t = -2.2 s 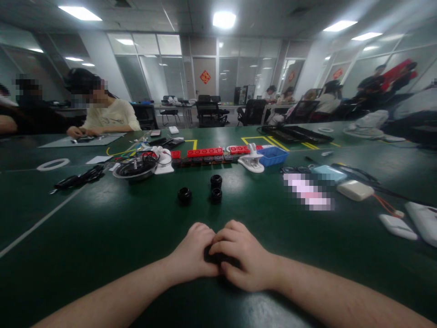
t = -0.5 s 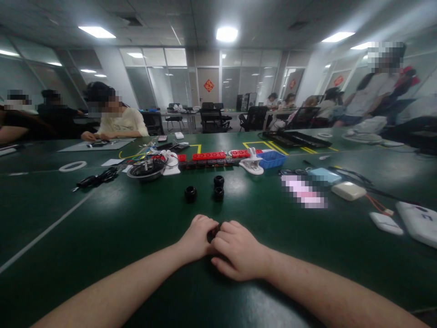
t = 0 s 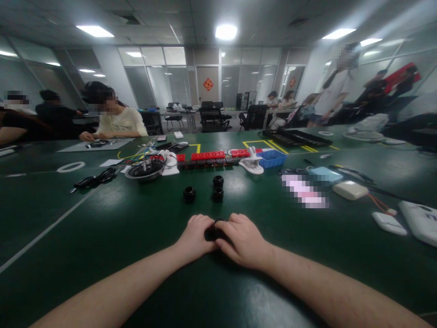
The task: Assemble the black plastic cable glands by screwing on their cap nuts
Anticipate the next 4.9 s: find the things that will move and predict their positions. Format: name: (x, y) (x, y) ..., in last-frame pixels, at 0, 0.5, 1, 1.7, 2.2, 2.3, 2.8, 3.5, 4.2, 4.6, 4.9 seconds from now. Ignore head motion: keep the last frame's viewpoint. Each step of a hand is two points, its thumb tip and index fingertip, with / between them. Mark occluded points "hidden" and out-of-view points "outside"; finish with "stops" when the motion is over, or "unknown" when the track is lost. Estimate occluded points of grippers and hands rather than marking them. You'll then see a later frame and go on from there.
left hand: (219, 242)/(215, 233) (223, 244)/(215, 236) (225, 248)/(217, 238) (225, 252)/(220, 239) (224, 254)/(220, 238) (224, 253)/(221, 238) (225, 252)/(218, 240) (224, 251)/(217, 242) (223, 246)/(214, 237) stops
right hand: (219, 241)/(216, 229) (221, 232)/(219, 221) (220, 232)/(218, 220) (217, 248)/(214, 229) (221, 249)/(211, 233) (223, 243)/(212, 233) (223, 238)/(219, 233) (213, 251)/(210, 244) (220, 248)/(213, 240) (220, 238)/(216, 226) (222, 235)/(218, 225)

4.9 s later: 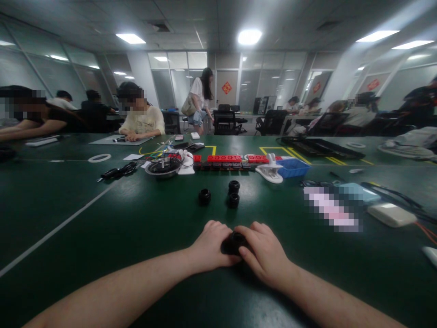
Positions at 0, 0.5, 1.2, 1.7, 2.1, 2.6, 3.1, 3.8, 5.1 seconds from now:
right hand: (240, 247)/(235, 234) (239, 245)/(234, 231) (233, 257)/(232, 236) (235, 257)/(232, 244) (234, 256)/(231, 242) (235, 255)/(233, 241) (231, 262)/(231, 240) (227, 272)/(226, 252) (237, 247)/(235, 233)

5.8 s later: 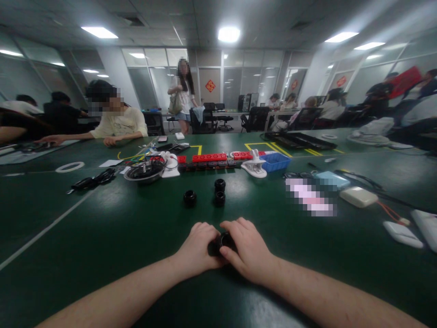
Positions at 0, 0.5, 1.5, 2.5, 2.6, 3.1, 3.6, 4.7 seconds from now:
black plastic cable gland with cap nut: (221, 245) (220, 248) (221, 246) (218, 253) (216, 253) (218, 240) (219, 241) (222, 246)
left hand: (227, 260)/(218, 247) (225, 260)/(218, 248) (226, 262)/(222, 249) (223, 258)/(221, 250) (222, 256)/(220, 252) (222, 249)/(219, 243) (226, 251)/(219, 243) (228, 260)/(221, 247)
right hand: (220, 248)/(220, 230) (216, 261)/(216, 242) (222, 248)/(218, 236) (218, 263)/(212, 248) (216, 269)/(212, 253) (220, 267)/(217, 256) (225, 243)/(222, 234) (220, 247)/(220, 236)

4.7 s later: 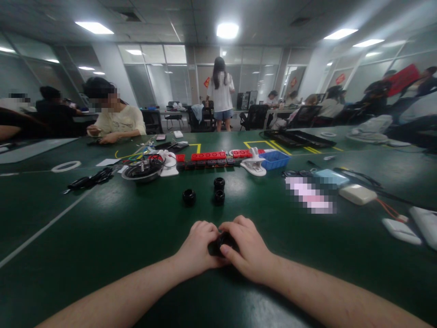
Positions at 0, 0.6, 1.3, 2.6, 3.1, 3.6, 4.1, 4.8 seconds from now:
left hand: (227, 259)/(221, 247) (226, 260)/(218, 249) (225, 262)/(222, 249) (224, 256)/(221, 246) (220, 252)/(219, 248) (219, 251)/(216, 244) (224, 254)/(216, 244) (226, 259)/(219, 245)
right hand: (220, 246)/(219, 235) (214, 259)/(213, 247) (222, 248)/(219, 245) (226, 249)/(218, 236) (213, 273)/(215, 261) (222, 264)/(223, 265) (222, 249)/(221, 236) (220, 242)/(223, 237)

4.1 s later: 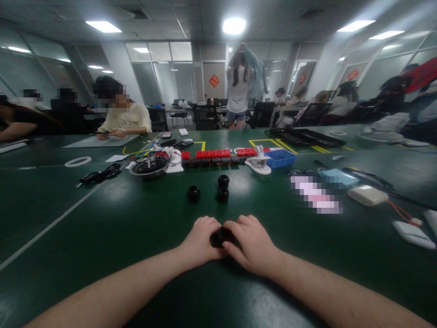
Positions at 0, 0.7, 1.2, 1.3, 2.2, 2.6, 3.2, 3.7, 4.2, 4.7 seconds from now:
black plastic cable gland with cap nut: (222, 238) (224, 239) (224, 241) (224, 242) (219, 241) (214, 235) (219, 232) (219, 233) (219, 235) (217, 230)
left hand: (227, 250)/(219, 239) (229, 254)/(223, 241) (229, 255)/(225, 238) (229, 255)/(225, 238) (227, 252)/(223, 241) (221, 242)/(220, 237) (222, 245)/(219, 233) (222, 243)/(218, 234) (221, 244)/(218, 237) (217, 239)/(218, 236)
right hand: (225, 244)/(224, 232) (223, 237)/(227, 232) (223, 240)/(221, 232) (223, 242)/(220, 232) (215, 274)/(210, 250) (214, 254)/(205, 242) (219, 231)/(216, 219) (217, 235)/(219, 226) (216, 239)/(217, 228) (212, 261)/(213, 250)

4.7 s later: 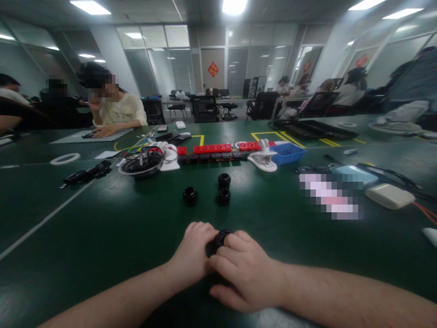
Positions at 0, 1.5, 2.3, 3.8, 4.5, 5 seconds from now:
right hand: (211, 292)/(213, 271) (216, 256)/(215, 218) (210, 275)/(209, 242) (219, 255)/(214, 237) (207, 285)/(208, 252) (209, 295)/(208, 268)

